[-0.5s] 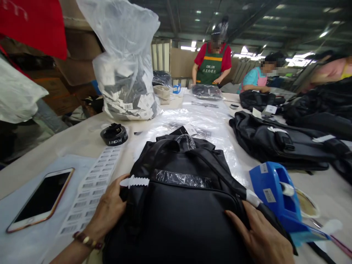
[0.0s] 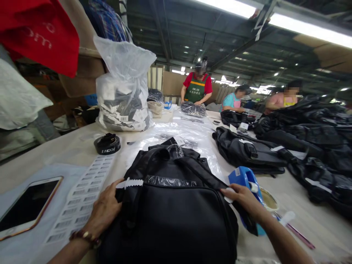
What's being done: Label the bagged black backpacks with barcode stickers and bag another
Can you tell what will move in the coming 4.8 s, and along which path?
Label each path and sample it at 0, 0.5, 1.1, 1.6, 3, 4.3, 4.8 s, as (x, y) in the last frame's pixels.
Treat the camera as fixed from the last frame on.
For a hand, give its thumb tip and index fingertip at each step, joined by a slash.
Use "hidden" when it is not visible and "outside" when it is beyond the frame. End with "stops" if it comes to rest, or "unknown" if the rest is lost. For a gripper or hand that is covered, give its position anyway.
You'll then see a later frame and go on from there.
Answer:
black backpack: (171, 204) (164, 205) (165, 205) (165, 206) (171, 191) (174, 182) (169, 175)
right hand: (221, 184)/(224, 188) (208, 195)/(205, 191) (208, 194)/(207, 188) (208, 195)/(209, 184) (182, 176)/(179, 174) (175, 177)/(177, 167) (181, 179)/(179, 173)

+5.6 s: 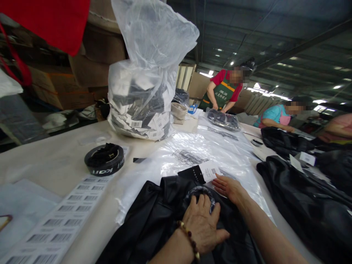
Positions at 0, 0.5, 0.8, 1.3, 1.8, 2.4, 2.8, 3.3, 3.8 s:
black backpack: (179, 235) (178, 230) (177, 231) (176, 233) (177, 234) (184, 238) (184, 238) (184, 242) (184, 247)
white paper hang tags: (209, 172) (206, 165) (196, 172) (183, 179) (202, 173) (205, 197) (195, 222) (201, 223) (190, 237)
left hand: (232, 235)/(218, 204) (233, 235)/(219, 204) (233, 235)/(219, 204) (233, 235)/(219, 205) (232, 235)/(219, 204) (202, 185)/(204, 184) (203, 182)/(203, 183) (200, 201)/(201, 182) (197, 199)/(206, 185)
right hand: (215, 174)/(215, 176) (207, 170)/(204, 171) (200, 175)/(197, 177) (195, 182)/(201, 178) (213, 172)/(212, 173) (207, 179)/(208, 178) (187, 197)/(189, 184) (206, 216)/(202, 202) (192, 232)/(191, 207)

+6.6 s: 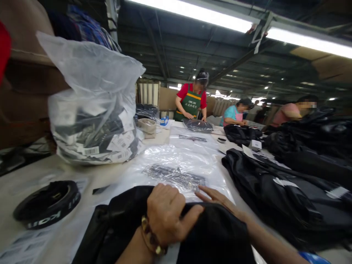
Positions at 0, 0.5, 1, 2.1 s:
black backpack: (165, 235) (153, 222) (155, 222) (157, 227)
left hand: (198, 202)/(183, 213) (201, 205)/(186, 217) (200, 204)/(186, 216) (173, 191)/(168, 175)

